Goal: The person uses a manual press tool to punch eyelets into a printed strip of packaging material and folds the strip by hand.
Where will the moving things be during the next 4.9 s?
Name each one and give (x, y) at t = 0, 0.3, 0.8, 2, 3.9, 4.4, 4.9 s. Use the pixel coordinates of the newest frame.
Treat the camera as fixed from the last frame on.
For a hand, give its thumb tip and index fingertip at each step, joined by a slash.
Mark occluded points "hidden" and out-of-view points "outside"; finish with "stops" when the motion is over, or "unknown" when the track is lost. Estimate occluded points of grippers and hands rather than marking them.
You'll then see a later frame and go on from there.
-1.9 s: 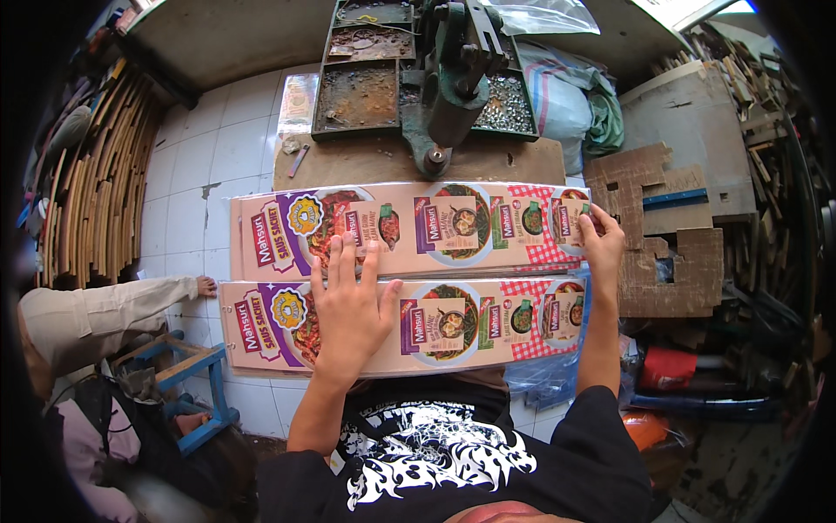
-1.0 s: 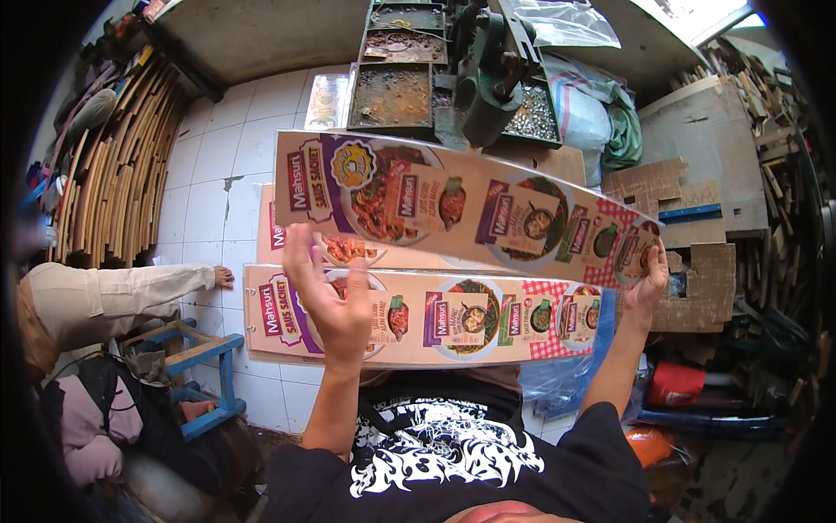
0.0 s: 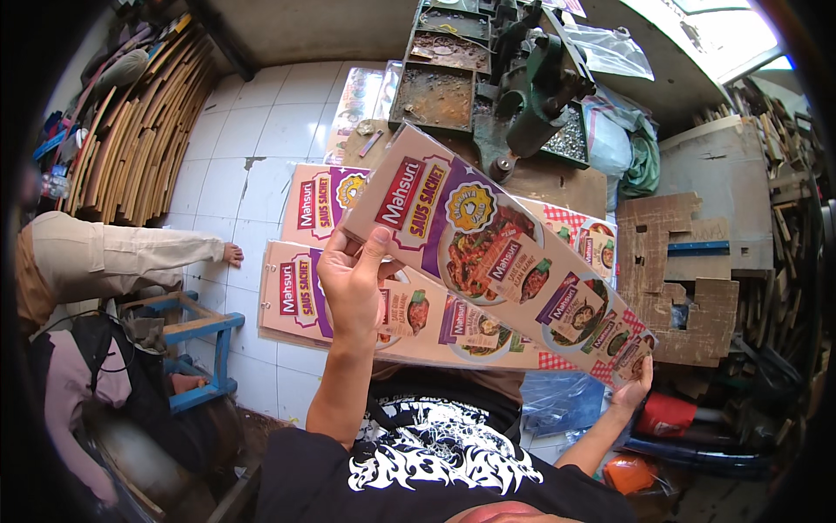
long printed Mahsuri packaging strip with grey back: (512, 261) (509, 256) (482, 278) (519, 280) (525, 271) stops
left hand: (382, 228)/(377, 212) (375, 230)/(338, 207) (370, 264)/(375, 221) (450, 217)/(461, 224) (460, 215)/(470, 218) stops
right hand: (646, 357)/(646, 342) (647, 363)/(649, 347) (646, 383)/(653, 377) (567, 337)/(575, 302) (567, 326)/(577, 294) stops

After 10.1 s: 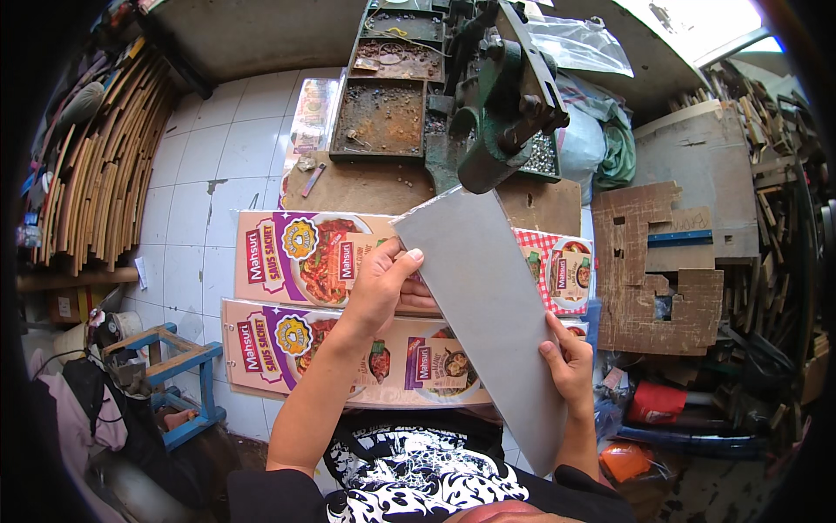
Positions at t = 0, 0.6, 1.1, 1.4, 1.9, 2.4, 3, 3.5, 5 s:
long printed Mahsuri packaging strip with grey back: (495, 311) (494, 311) (496, 310) (490, 312) (460, 332) stops
right hand: (544, 345)/(550, 315) (543, 348)/(550, 318) (544, 346)/(550, 316) (541, 348)/(549, 317) (539, 332)/(534, 320) (538, 144)/(538, 139) (514, 135)/(514, 133) (516, 129)/(515, 125) (467, 196)/(468, 183)

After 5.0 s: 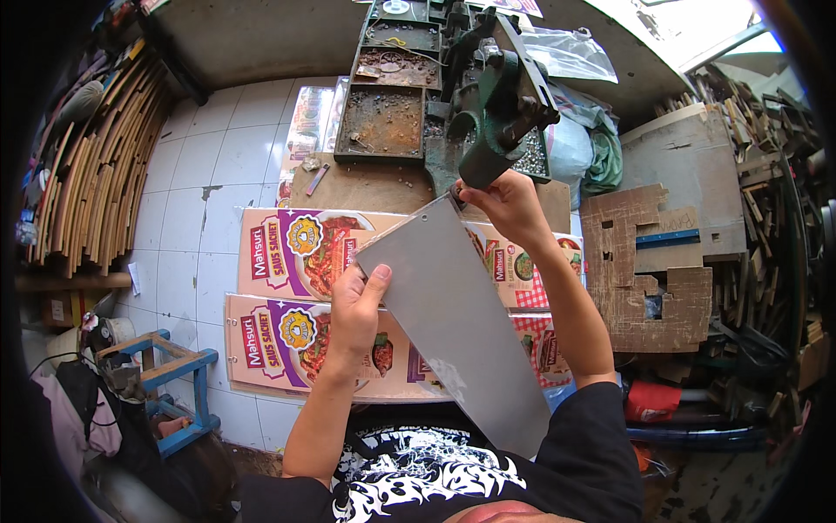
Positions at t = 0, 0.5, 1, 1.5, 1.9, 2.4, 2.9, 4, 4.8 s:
long printed Mahsuri packaging strip with grey back: (461, 320) (461, 322) (460, 322) (468, 321) (500, 305) (507, 300) (510, 296) (508, 300) (508, 304)
left hand: (385, 266)/(397, 255) (384, 266)/(396, 255) (385, 266)/(397, 256) (393, 262)/(398, 251) (421, 214)/(428, 214) (436, 218)/(440, 219) (438, 217)/(445, 220) stops
right hand: (464, 195)/(464, 183) (469, 198)/(472, 187) (487, 215)/(482, 201) (500, 328)/(511, 285) (525, 297)/(538, 258) (536, 295)/(545, 261) (538, 293)/(546, 261) stops

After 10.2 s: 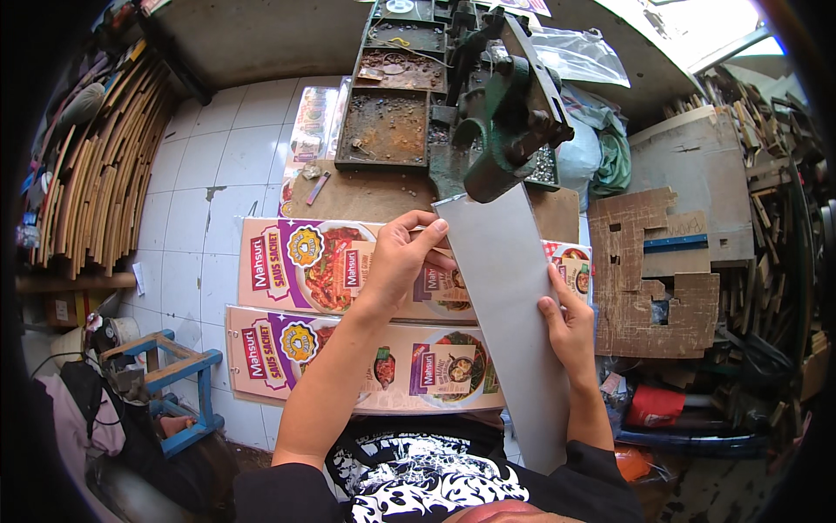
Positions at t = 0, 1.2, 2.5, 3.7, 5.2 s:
long printed Mahsuri packaging strip with grey back: (515, 319) (515, 319) (515, 320) (515, 319) (536, 361)
left hand: (442, 222)/(447, 228) (443, 224)/(446, 229) (443, 222)/(445, 230) (443, 225)/(445, 238) (468, 343)/(429, 253)
right hand: (542, 299)/(553, 267) (543, 299)/(552, 268) (545, 298)/(553, 265) (544, 304)/(552, 273) (553, 376)/(517, 349)

